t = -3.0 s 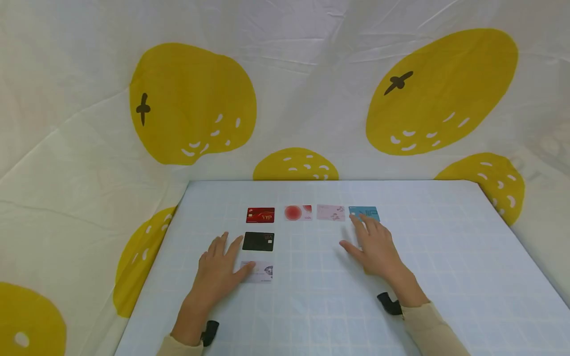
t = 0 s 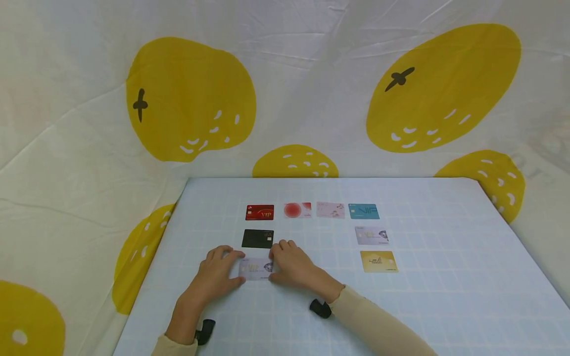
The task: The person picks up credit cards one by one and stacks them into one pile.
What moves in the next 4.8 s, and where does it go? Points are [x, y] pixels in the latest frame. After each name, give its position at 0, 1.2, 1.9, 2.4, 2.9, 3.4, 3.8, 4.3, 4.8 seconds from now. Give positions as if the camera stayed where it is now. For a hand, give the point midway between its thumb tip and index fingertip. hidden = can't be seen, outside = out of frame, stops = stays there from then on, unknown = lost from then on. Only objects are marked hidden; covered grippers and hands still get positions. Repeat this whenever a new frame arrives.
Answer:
lavender patterned card: [256, 269] [257, 267] [286, 256] [314, 247] stops
left hand: [242, 271] [243, 265] [273, 251] [301, 242] [309, 244] stops
right hand: [269, 271] [270, 262] [302, 249] [328, 243] [332, 239] [327, 242] stops

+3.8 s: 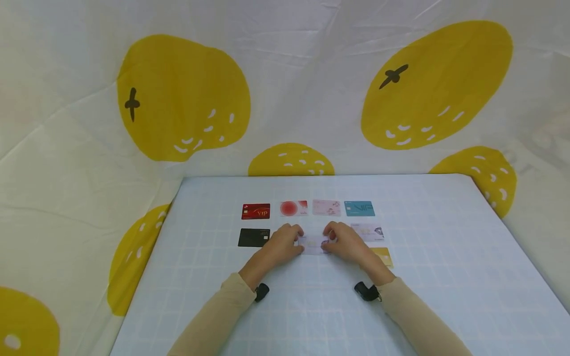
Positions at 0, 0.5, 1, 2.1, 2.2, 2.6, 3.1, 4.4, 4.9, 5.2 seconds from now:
left hand: [304, 244] [303, 245] [302, 244] [249, 237] [247, 236] [243, 236] [242, 238] [242, 237] stops
right hand: [323, 242] [322, 242] [323, 241] [290, 232] [285, 232] [269, 231] [265, 238] [264, 236] [264, 234] [267, 230]

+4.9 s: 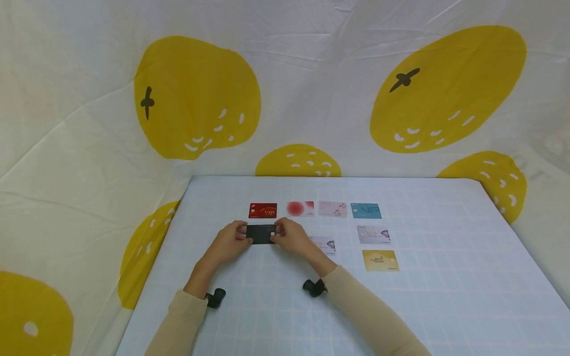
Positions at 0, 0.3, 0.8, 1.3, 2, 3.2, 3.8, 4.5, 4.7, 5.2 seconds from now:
black card: [261, 234] [264, 232] [279, 232] [300, 235] [322, 243] [323, 246] [322, 248] [311, 246] stops
left hand: [247, 233] [250, 231] [263, 233] [282, 236] [303, 241] [304, 242] [305, 241] [301, 241] [296, 239] [264, 220]
right hand: [271, 234] [274, 230] [290, 230] [312, 232] [333, 239] [332, 242] [332, 241] [329, 237] [325, 232] [301, 218]

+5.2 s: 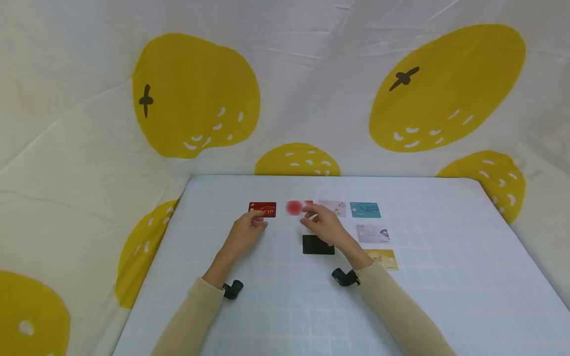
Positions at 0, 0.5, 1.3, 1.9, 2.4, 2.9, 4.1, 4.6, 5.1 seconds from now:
dark red VIP card: [263, 209] [263, 209] [262, 209] [262, 208] [262, 209] [261, 208] [282, 210] [296, 220] [310, 232]
left hand: [263, 219] [247, 208] [249, 209] [248, 209] [248, 209] [248, 206] [267, 209] [281, 220] [294, 233]
right hand: [301, 217] [280, 204] [272, 208] [272, 208] [272, 207] [272, 205] [294, 207] [309, 217] [323, 229]

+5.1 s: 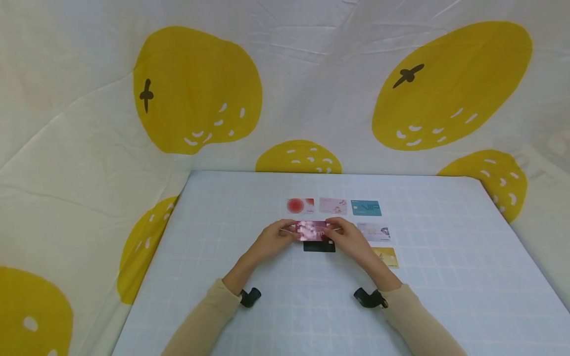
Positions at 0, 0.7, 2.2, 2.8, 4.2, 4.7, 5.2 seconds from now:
dark red VIP card: [312, 230] [321, 238] [320, 240] stops
left hand: [295, 230] [305, 237] [306, 240] [306, 239] [288, 204] stops
right hand: [324, 227] [333, 235] [332, 237] [331, 236] [310, 202] stops

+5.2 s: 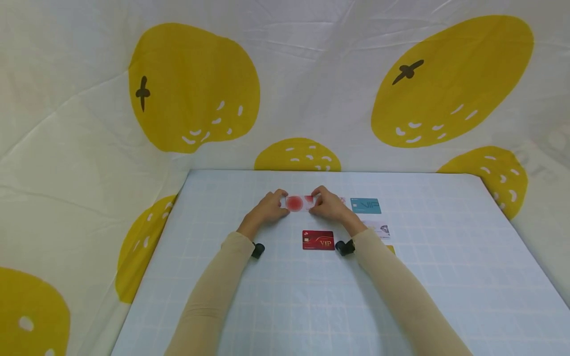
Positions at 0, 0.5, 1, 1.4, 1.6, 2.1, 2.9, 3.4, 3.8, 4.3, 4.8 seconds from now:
white card with red circle: [299, 203] [299, 203] [299, 203] [300, 202] [303, 202] [307, 209] [314, 227] [318, 234] [319, 237] stops
left hand: [287, 204] [286, 203] [286, 202] [286, 202] [288, 202] [291, 210] [297, 227] [301, 233] [303, 237] stops
right hand: [310, 203] [309, 202] [310, 201] [311, 199] [313, 198] [319, 205] [327, 224] [331, 232] stops

